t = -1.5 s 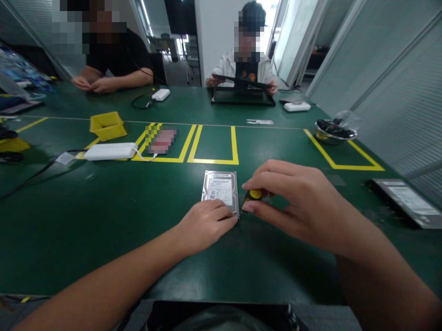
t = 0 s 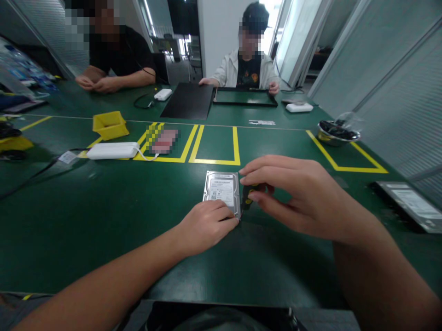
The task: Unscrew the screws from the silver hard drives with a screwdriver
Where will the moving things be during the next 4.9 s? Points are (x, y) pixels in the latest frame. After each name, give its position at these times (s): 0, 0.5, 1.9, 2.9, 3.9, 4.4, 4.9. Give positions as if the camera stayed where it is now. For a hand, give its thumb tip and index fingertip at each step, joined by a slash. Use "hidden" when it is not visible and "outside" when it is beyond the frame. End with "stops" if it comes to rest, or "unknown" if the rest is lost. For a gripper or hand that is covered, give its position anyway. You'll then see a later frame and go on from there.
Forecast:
silver hard drive: (222, 195) (221, 195) (221, 196) (220, 195) (224, 198) (223, 196) (207, 198)
black and yellow screwdriver: (248, 198) (249, 199) (272, 176) (269, 178) stops
left hand: (234, 224)/(238, 222) (234, 225)/(238, 221) (232, 224)/(231, 226) (235, 225)/(237, 219) (247, 198)/(240, 164) (245, 200)/(241, 165) (227, 202)/(224, 167)
right hand: (256, 196)/(245, 192) (259, 191)/(250, 192) (276, 183)/(278, 188) (269, 186)/(272, 181) (261, 187)/(268, 173) (266, 185)/(271, 172) (268, 185)/(273, 170)

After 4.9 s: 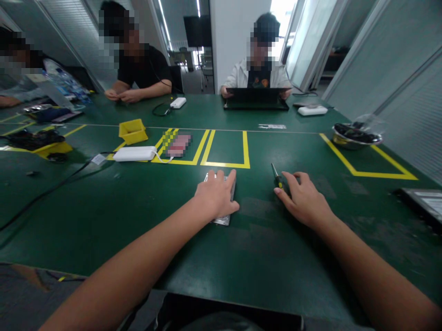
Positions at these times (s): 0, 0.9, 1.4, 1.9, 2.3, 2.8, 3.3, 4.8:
silver hard drive: (218, 198) (109, 196) (86, 190) (79, 190) (78, 191) (81, 192) (87, 192) (84, 187)
left hand: (237, 202)/(234, 170) (118, 195)/(120, 171) (98, 189)/(97, 167) (101, 172)/(99, 172) (105, 169)/(103, 171) (109, 171)/(105, 172) (117, 171)/(111, 173) (90, 188)/(82, 194)

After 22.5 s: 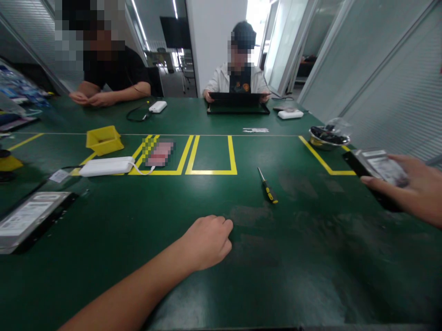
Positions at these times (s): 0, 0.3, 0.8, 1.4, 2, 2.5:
silver hard drive: (380, 177) (291, 191) (233, 199) (231, 200) (224, 208) (225, 209)
left hand: (226, 236)/(225, 237) (225, 233)/(224, 235) (216, 200)/(221, 194) (222, 206)/(223, 195) (214, 203)/(214, 193) (230, 218)/(227, 192)
right hand: (360, 171)/(374, 156) (286, 191)/(293, 165) (231, 205)/(237, 185) (226, 208)/(234, 190) (215, 233)/(219, 206) (307, 183)/(312, 178)

